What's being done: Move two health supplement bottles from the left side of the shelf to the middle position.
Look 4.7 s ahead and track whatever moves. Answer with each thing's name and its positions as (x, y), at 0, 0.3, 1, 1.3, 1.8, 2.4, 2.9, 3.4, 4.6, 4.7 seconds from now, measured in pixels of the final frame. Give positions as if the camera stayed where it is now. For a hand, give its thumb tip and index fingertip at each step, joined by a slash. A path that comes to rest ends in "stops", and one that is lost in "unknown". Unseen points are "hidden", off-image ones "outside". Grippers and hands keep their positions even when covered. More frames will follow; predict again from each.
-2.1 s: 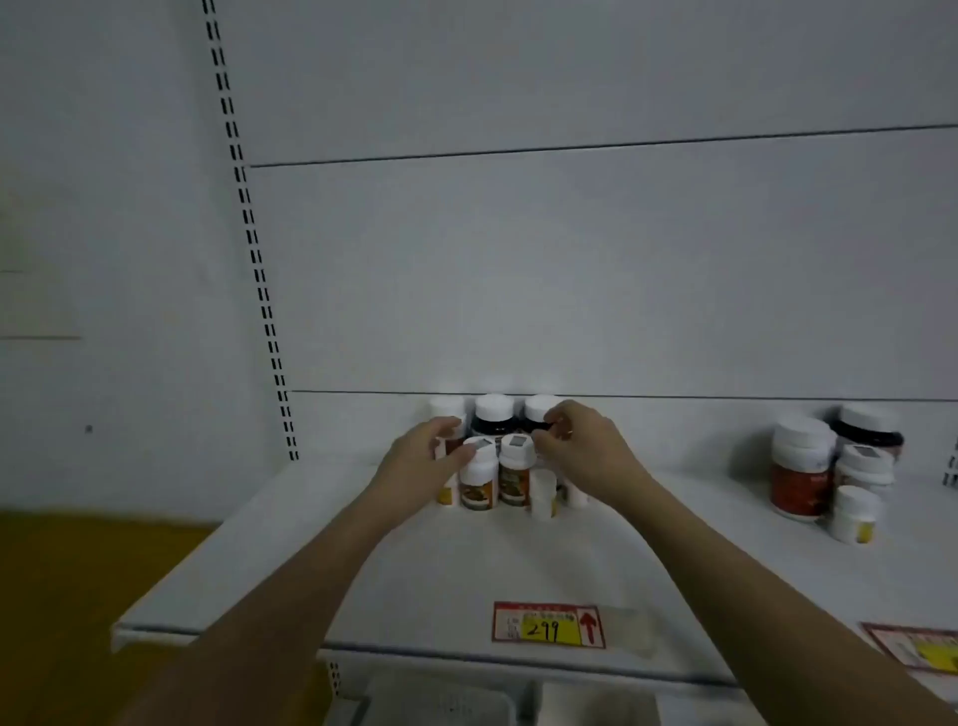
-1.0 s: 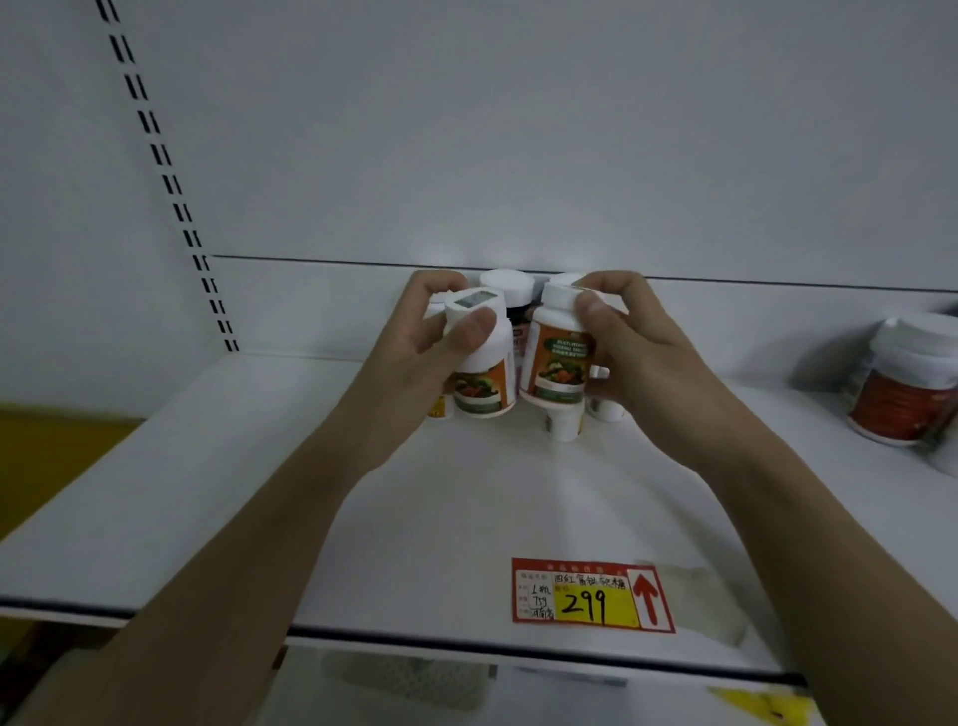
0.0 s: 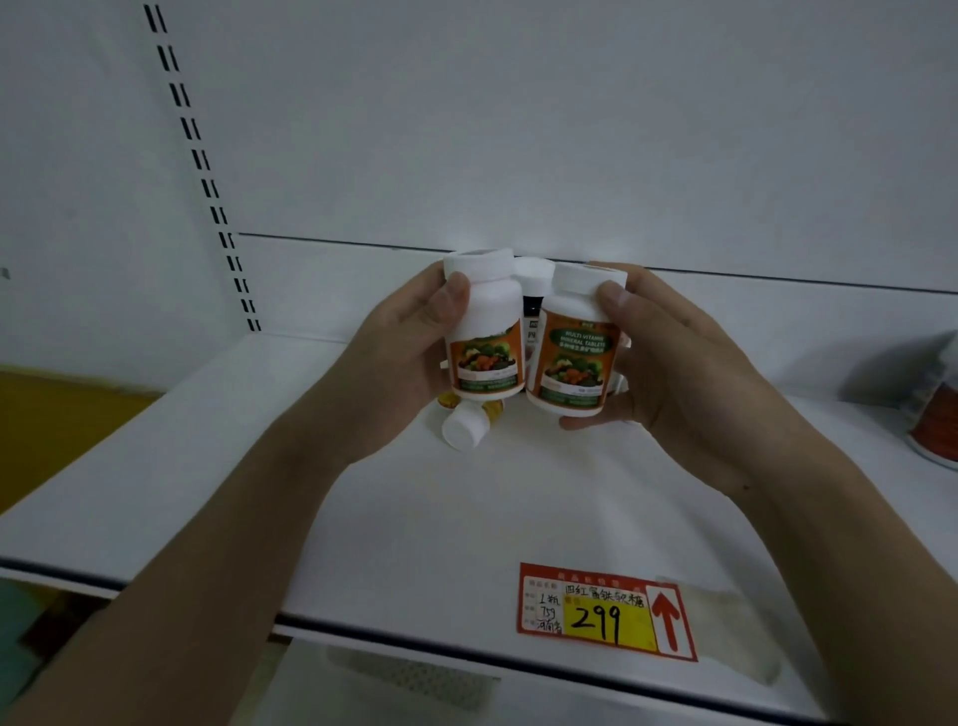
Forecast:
white supplement bottle with orange and green label: (485, 326) (494, 335) (547, 230) outside hidden hidden hidden hidden outside outside
white supplement bottle with orange and green label: (576, 340) (585, 335) (685, 287) hidden hidden hidden hidden hidden outside outside
left hand: (476, 282)/(505, 264) (506, 306)/(503, 281) (582, 151)/(606, 138) outside unknown
right hand: (611, 296)/(558, 278) (610, 287)/(566, 281) (716, 192)/(716, 186) unknown

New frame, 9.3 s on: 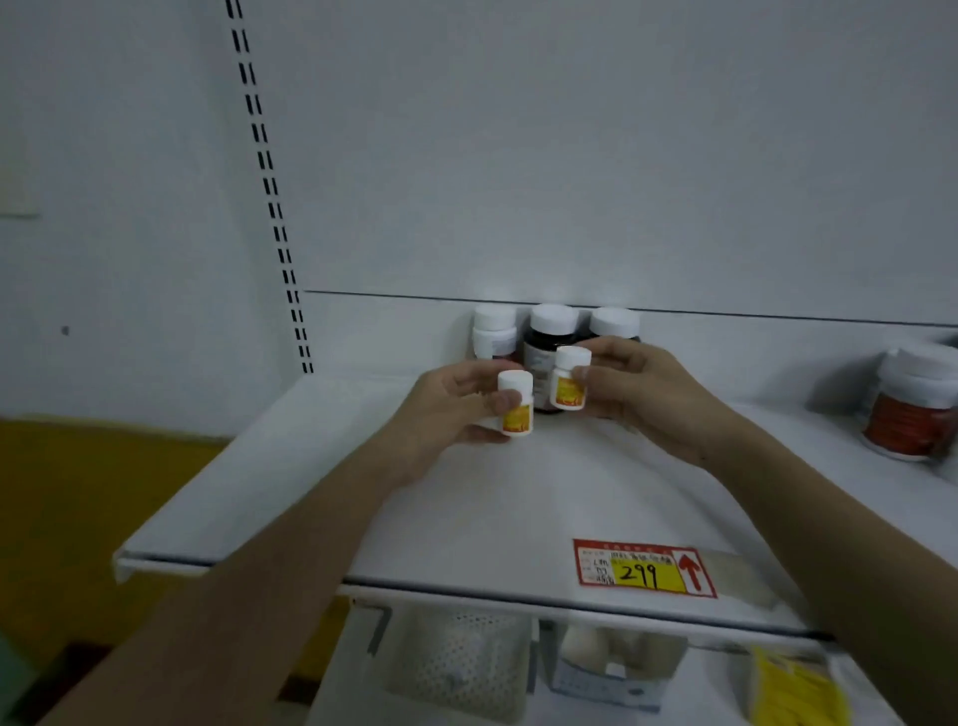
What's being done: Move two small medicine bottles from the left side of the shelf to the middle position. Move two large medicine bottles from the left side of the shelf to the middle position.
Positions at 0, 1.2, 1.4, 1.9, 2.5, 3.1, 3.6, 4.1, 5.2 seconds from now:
small white bottle with yellow label: (515, 403) hidden hidden hidden hidden outside outside outside hidden
small white bottle with yellow label: (570, 377) hidden hidden hidden hidden outside outside outside hidden

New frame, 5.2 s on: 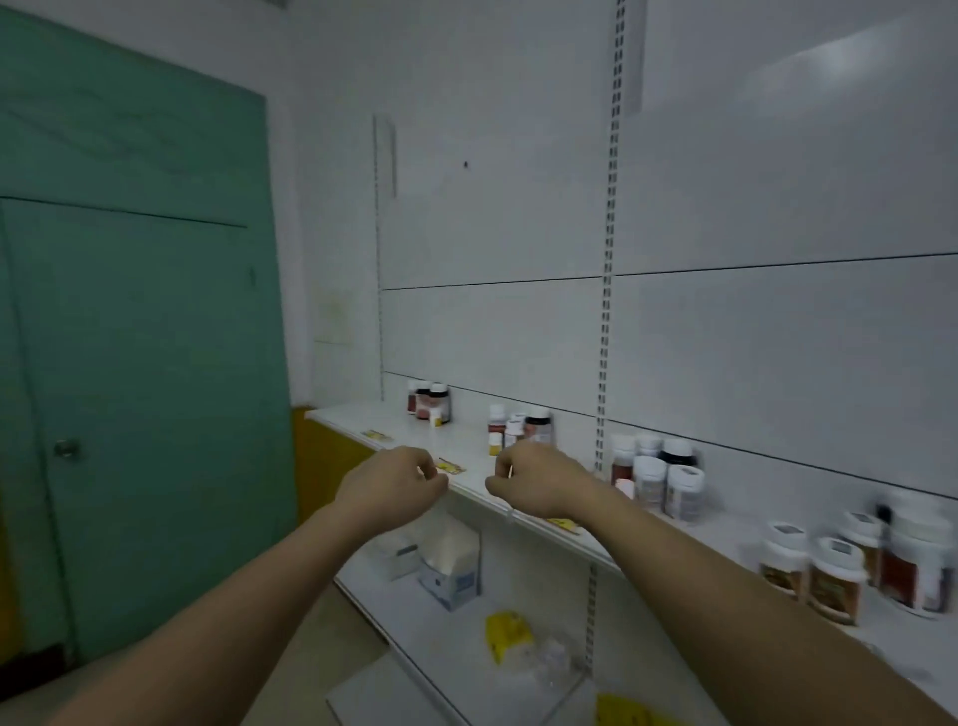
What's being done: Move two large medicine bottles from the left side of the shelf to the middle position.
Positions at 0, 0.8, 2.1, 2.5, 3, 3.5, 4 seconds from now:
large dark bottle with pink label: (424, 401) (424, 401) (424, 401) (424, 402) (418, 370) (402, 363) (390, 362)
large dark bottle with pink label: (439, 401) (439, 401) (439, 401) (435, 405) (422, 371) (399, 356) (386, 361)
left hand: (448, 472)/(437, 483) (356, 403)/(351, 408) (401, 382)/(405, 375) (417, 385)/(419, 383) (406, 354)/(413, 347) (383, 344)/(398, 341) (367, 340)/(384, 342)
right hand: (487, 480)/(503, 492) (368, 408)/(378, 416) (432, 377)/(436, 377) (425, 387)/(438, 389) (413, 352)/(425, 353) (392, 336)/(402, 338) (378, 343)/(393, 344)

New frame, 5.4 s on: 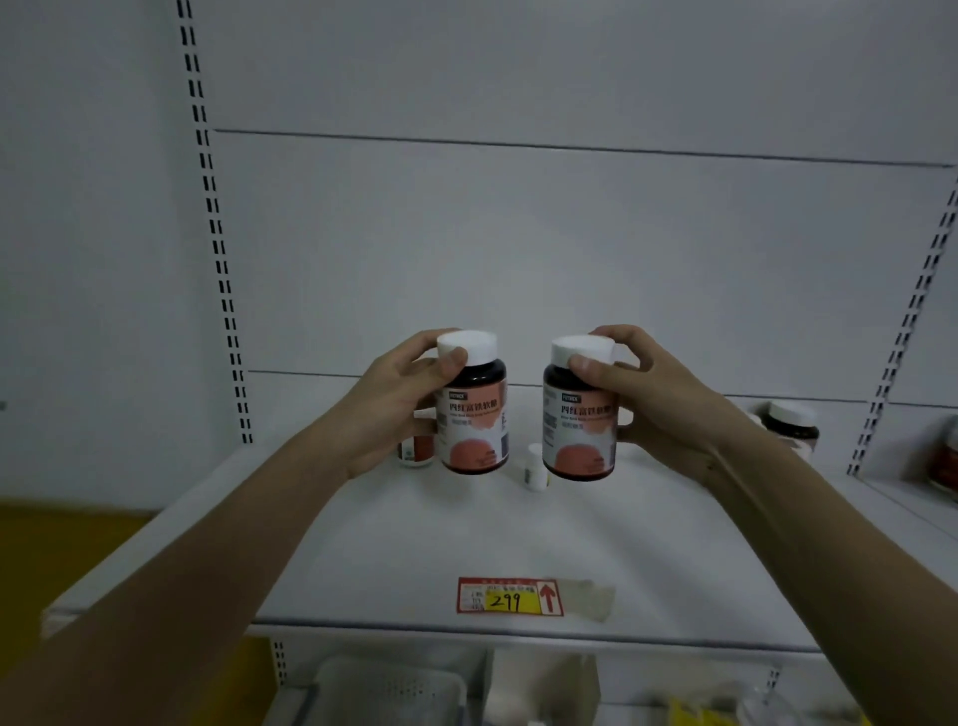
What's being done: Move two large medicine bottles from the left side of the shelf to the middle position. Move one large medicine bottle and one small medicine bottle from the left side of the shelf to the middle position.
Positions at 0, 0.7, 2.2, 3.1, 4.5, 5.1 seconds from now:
large dark bottle with pink label: (472, 403) (465, 498) (465, 514) stops
large dark bottle with pink label: (579, 407) (532, 505) (533, 517) stops
tall white bottle with red label: (416, 446) (416, 446) (418, 421) (429, 430) (489, 325) (452, 357)
small white bottle with yellow label: (536, 467) hidden hidden hidden (576, 348) (561, 355)
left hand: (462, 352)/(475, 340) (467, 480)/(467, 439) (433, 453)/(405, 394) (437, 465)/(416, 431) (525, 378)/(494, 311) (480, 396)/(464, 327)
right hand: (571, 365)/(576, 343) (534, 481)/(541, 439) (532, 445)/(534, 434) (537, 468)/(538, 457) (581, 330)/(567, 308) (574, 329)/(535, 306)

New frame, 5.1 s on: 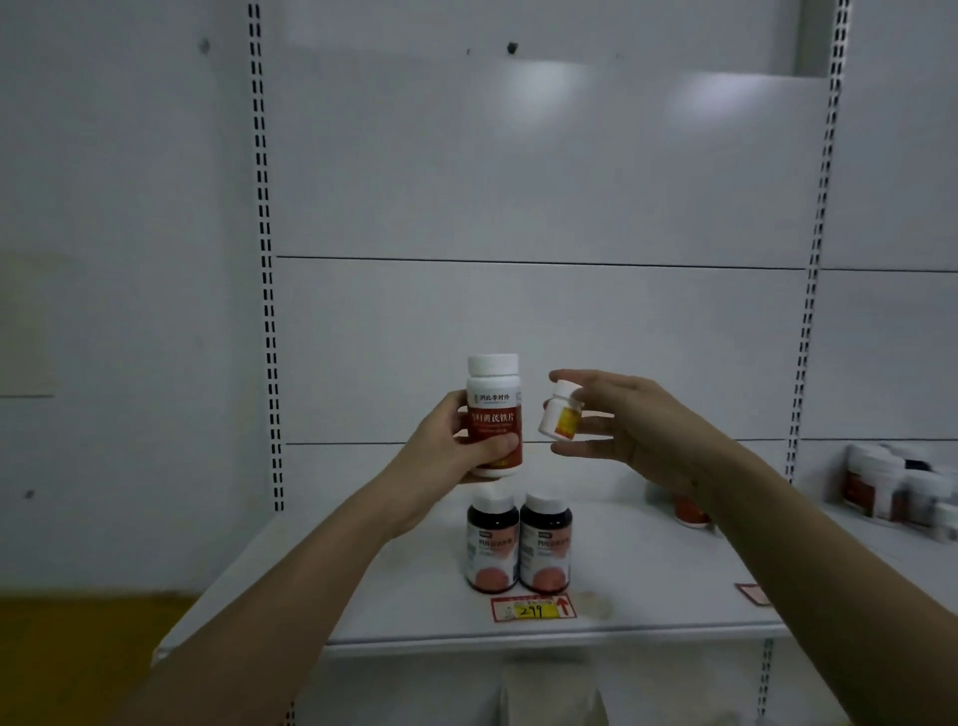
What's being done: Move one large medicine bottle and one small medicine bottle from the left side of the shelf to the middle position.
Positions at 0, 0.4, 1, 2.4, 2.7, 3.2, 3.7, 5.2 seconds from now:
tall white bottle with red label: (494, 415) (534, 474) (933, 514) (933, 490) (833, 477) (767, 497) (908, 497) outside
small white bottle with yellow label: (563, 410) (613, 458) outside outside (894, 480) (819, 496) outside outside
left hand: (515, 439)/(498, 395) (564, 515)/(518, 392) outside/(880, 404) outside/(904, 436) (853, 506)/(815, 432) (788, 521)/(743, 448) (927, 524)/(888, 448) outside/(943, 479)
right hand: (570, 392)/(544, 379) (611, 435)/(603, 436) outside outside (896, 468)/(879, 461) (817, 488)/(807, 478) outside outside

